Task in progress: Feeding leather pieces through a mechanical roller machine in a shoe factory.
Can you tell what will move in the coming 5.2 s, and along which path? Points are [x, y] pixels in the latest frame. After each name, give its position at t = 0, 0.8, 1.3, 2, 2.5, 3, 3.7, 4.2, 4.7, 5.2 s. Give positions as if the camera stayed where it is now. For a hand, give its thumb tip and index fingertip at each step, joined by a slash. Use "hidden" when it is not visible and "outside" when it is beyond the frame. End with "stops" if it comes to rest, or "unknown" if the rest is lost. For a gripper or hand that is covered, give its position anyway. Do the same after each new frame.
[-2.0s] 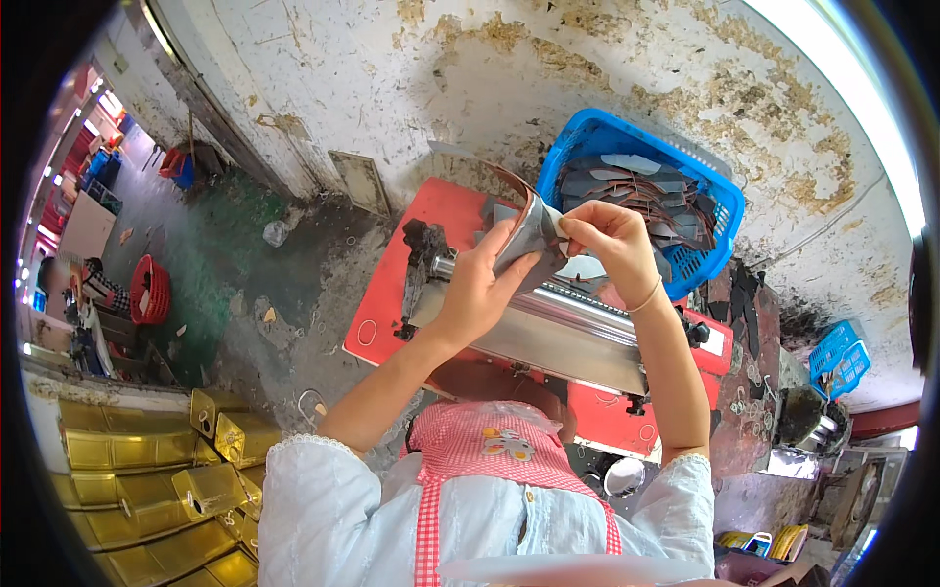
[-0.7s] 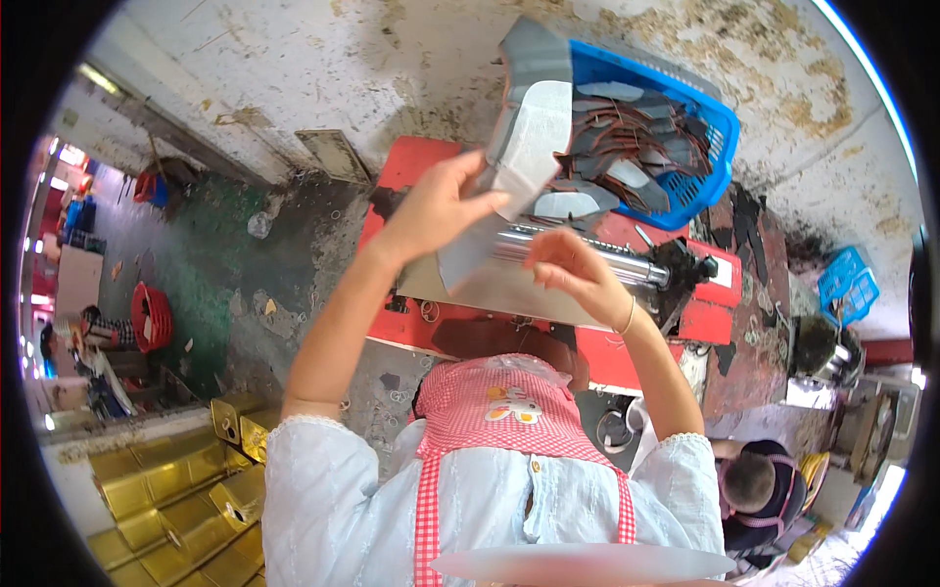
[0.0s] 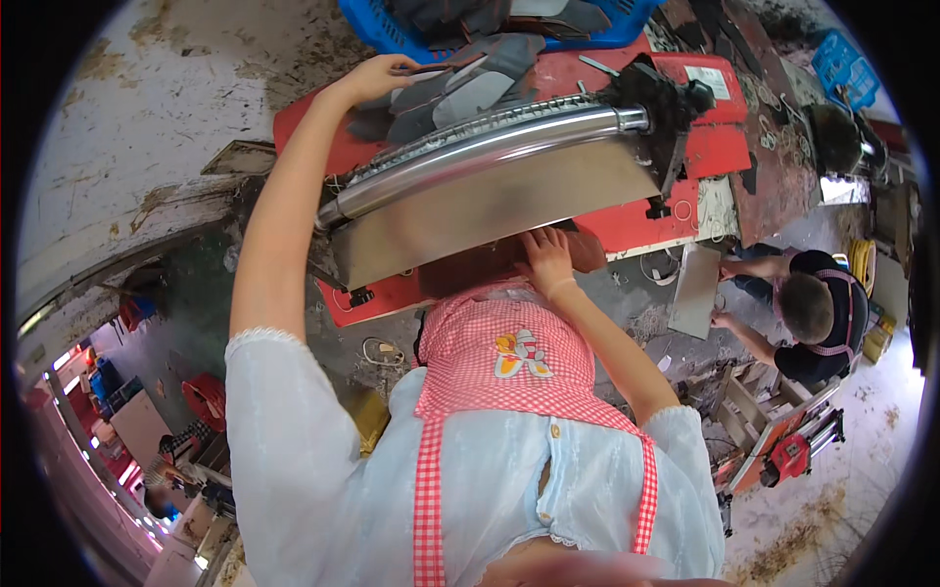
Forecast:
grey and brown leather piece: [502, 260] [505, 210] [489, 82] hidden hidden hidden hidden hidden hidden hidden
grey and brown leather piece: hidden hidden [496, 279] [522, 144] [446, 72] hidden hidden hidden hidden hidden
grey and brown leather piece: hidden hidden hidden [517, 252] [525, 255] [500, 214] [387, 22] hidden hidden hidden
stack of grey leather pieces: [463, 97] [463, 97] [463, 97] [463, 97] [463, 97] [463, 97] [463, 97] [431, 101] [419, 90] [411, 94]
left hand: [413, 82]/[415, 64] [448, 133]/[455, 128] [433, 56]/[445, 41] [471, 98]/[479, 75] [403, 93]/[425, 70] [444, 112]/[447, 107] [358, 45]/[350, 38] [406, 151]/[398, 155] [370, 117]/[367, 117] [355, 74]/[369, 87]
right hand: [522, 257]/[520, 238] [565, 233]/[576, 209] [526, 285]/[520, 270] [545, 247]/[539, 226] [544, 252]/[547, 223] [552, 216]/[561, 183] [440, 26]/[415, 17] [443, 103]/[435, 77] [436, 119]/[415, 65] [439, 121]/[409, 73]

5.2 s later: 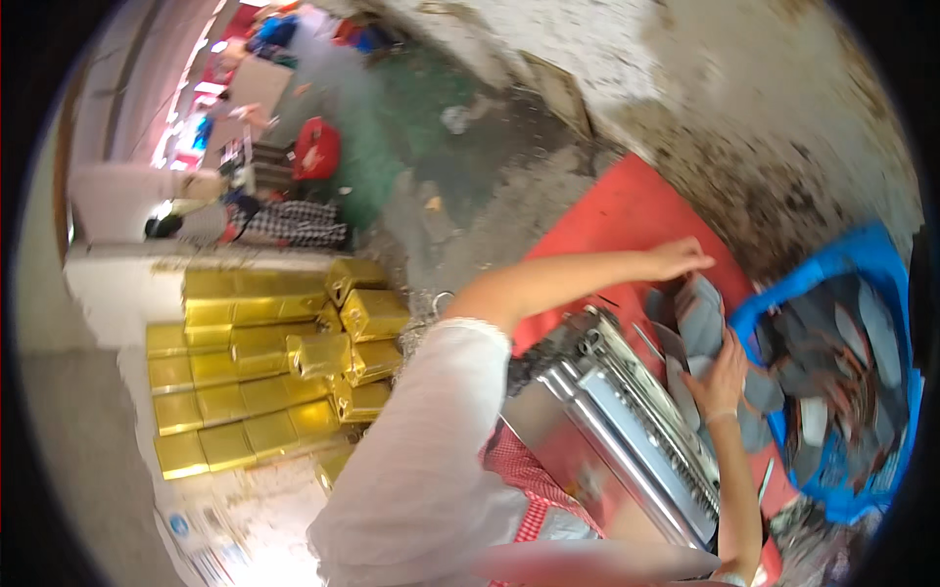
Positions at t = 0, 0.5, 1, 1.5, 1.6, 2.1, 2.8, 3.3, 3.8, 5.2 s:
stack of grey leather pieces: [705, 352] [696, 348] [683, 348] [751, 373] [776, 375] [787, 418] [841, 395] [807, 386] [806, 391] [810, 381]
blue plastic basket: [830, 370] [830, 370] [830, 370] [830, 370] [830, 370] [830, 370] [830, 370] [830, 370] [830, 370] [846, 400]
thin rubber band: hidden hidden hidden [726, 504] outside hidden hidden [787, 570] outside outside
left hand: [711, 260]/[699, 269] [704, 284]/[692, 304] [682, 290]/[666, 327] [797, 386]/[807, 369] [803, 449]/[812, 429] [835, 444]/[824, 475] [820, 319]/[826, 312] [726, 277]/[733, 279] [467, 277]/[492, 254] [767, 295]/[739, 271]
right hand: [684, 375]/[727, 327] [668, 363]/[706, 294] [663, 368]/[691, 315] [759, 331]/[807, 299] [777, 328]/[804, 308] [779, 400]/[839, 385] [876, 439]/[867, 428] [833, 409]/[816, 395] [828, 412]/[815, 403] [823, 398]/[806, 403]

